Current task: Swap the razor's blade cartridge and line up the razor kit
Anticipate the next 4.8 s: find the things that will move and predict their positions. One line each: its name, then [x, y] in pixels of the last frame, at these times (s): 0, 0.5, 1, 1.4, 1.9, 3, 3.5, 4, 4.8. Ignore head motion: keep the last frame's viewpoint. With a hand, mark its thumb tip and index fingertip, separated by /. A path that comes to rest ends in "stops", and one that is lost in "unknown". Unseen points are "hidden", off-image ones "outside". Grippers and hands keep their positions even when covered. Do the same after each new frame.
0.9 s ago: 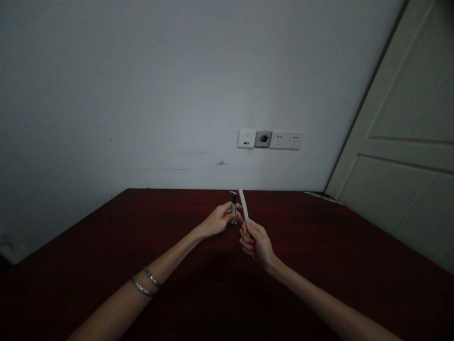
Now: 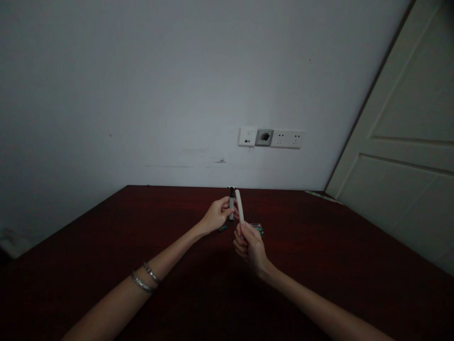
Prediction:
white toothbrush: [242, 222] [246, 215] [254, 220] [260, 203] [267, 212] [271, 211] [274, 202] [262, 204] [260, 201]
left hand: [237, 211]/[239, 205] [238, 216]/[240, 207] [230, 205]/[233, 202] [226, 210]/[231, 206] [224, 211]/[232, 210] [228, 211]/[235, 211] [238, 215]/[239, 213] stops
right hand: [241, 220]/[241, 232] [244, 217]/[243, 228] [254, 220]/[248, 221] [260, 204]/[257, 210] [262, 214]/[262, 221] [266, 214]/[268, 220] [271, 203]/[270, 209] [263, 202]/[260, 203] [261, 201]/[258, 202]

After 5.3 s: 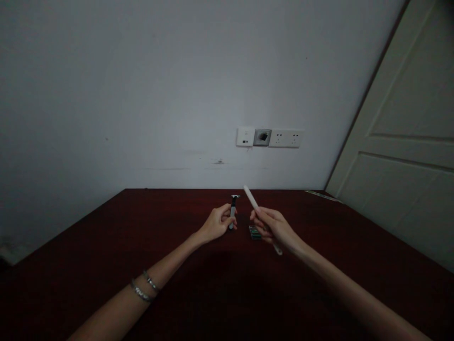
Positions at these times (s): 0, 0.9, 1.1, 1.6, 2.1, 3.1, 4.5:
white toothbrush: [262, 217] [252, 228] [248, 239] [252, 222] [246, 233] [247, 226] [248, 224]
right hand: [256, 204]/[254, 215] [247, 225]/[246, 237] [245, 227]/[244, 240] [247, 219]/[245, 230] [244, 222]/[244, 235] [245, 220]/[245, 234] [246, 219]/[245, 230]

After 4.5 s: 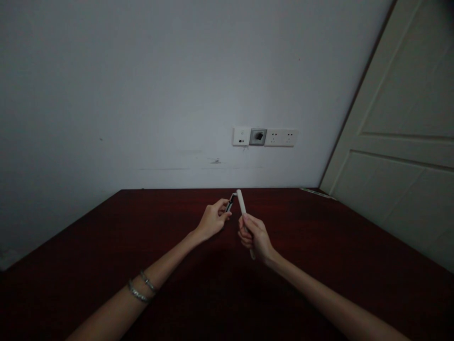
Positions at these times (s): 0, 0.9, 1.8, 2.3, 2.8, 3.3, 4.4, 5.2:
white toothbrush: [245, 221] [247, 217] [246, 196] [249, 195] [254, 196] [258, 197] [242, 250] [243, 250]
right hand: [243, 216]/[242, 227] [244, 212]/[243, 223] [245, 196]/[246, 199] [247, 195]/[248, 199] [252, 196]/[252, 199] [257, 200]/[257, 203] [242, 253]/[237, 251] [254, 222]/[253, 224]

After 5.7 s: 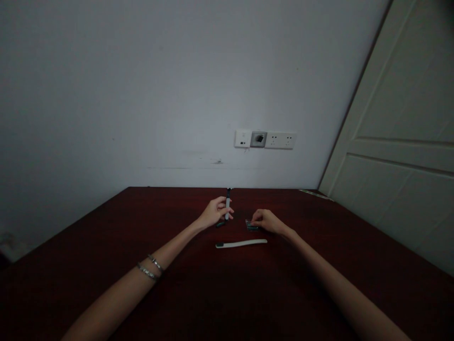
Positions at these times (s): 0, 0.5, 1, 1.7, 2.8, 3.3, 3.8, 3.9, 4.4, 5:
teal and black blade cartridge: [252, 224] [252, 224] [252, 224] [239, 209] [232, 205] [239, 191] [235, 190] stops
left hand: [232, 210]/[231, 203] [234, 209]/[232, 203] [236, 213]/[231, 206] [237, 207]/[231, 204] [231, 203]/[226, 200] [233, 206]/[226, 201] [237, 214]/[231, 214] stops
right hand: [252, 224]/[252, 225] [252, 223]/[252, 225] [253, 224]/[252, 226] [242, 209]/[243, 211] [238, 210]/[234, 209] [242, 191]/[239, 193] [239, 191]/[237, 193] stops

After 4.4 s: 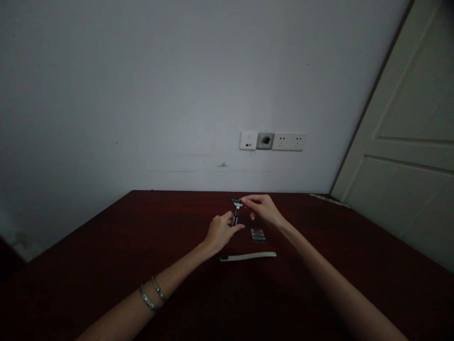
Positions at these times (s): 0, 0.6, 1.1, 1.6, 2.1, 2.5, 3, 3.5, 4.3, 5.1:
grey and black razor handle: [236, 216] [236, 215] [235, 215] [234, 216] [233, 216] [233, 215] [234, 214] [236, 216] [234, 218] [226, 214]
teal and black blade cartridge: [237, 201] [238, 200] [237, 201] [238, 201] [237, 202] [238, 203] [239, 201] [239, 202] [236, 205] [225, 193]
left hand: [243, 227]/[235, 226] [243, 226]/[237, 226] [243, 225]/[237, 224] [242, 223]/[241, 220] [240, 222]/[239, 215] [239, 221]/[238, 211] [239, 222]/[237, 209] [244, 224]/[238, 226] [244, 222]/[238, 228] [233, 209]/[232, 203]

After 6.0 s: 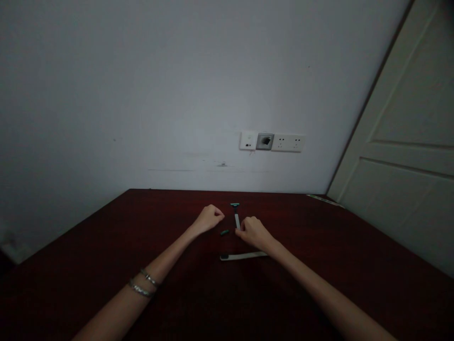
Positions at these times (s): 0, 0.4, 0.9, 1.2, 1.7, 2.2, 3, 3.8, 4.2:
grey and black razor handle: [237, 221] [239, 230] [239, 231] [240, 234] [240, 234] [240, 234] hidden hidden hidden
dark teal blade cartridge: [224, 232] [224, 232] [225, 232] [225, 231] [234, 228] [241, 231] [258, 231] stops
teal and black blade cartridge: [235, 205] [235, 215] [235, 217] [236, 217] [236, 217] [236, 217] hidden hidden hidden
left hand: [225, 216]/[224, 222] [222, 238]/[219, 235] [221, 238]/[220, 233] [219, 234]/[219, 234] [228, 229]/[229, 228] [236, 231]/[236, 229] [256, 242]/[254, 225] stops
right hand: [237, 229]/[242, 234] [239, 240]/[242, 236] [236, 237]/[243, 236] [240, 226]/[247, 234] [242, 224]/[241, 226] [242, 228]/[241, 232] [261, 227]/[257, 231] stops

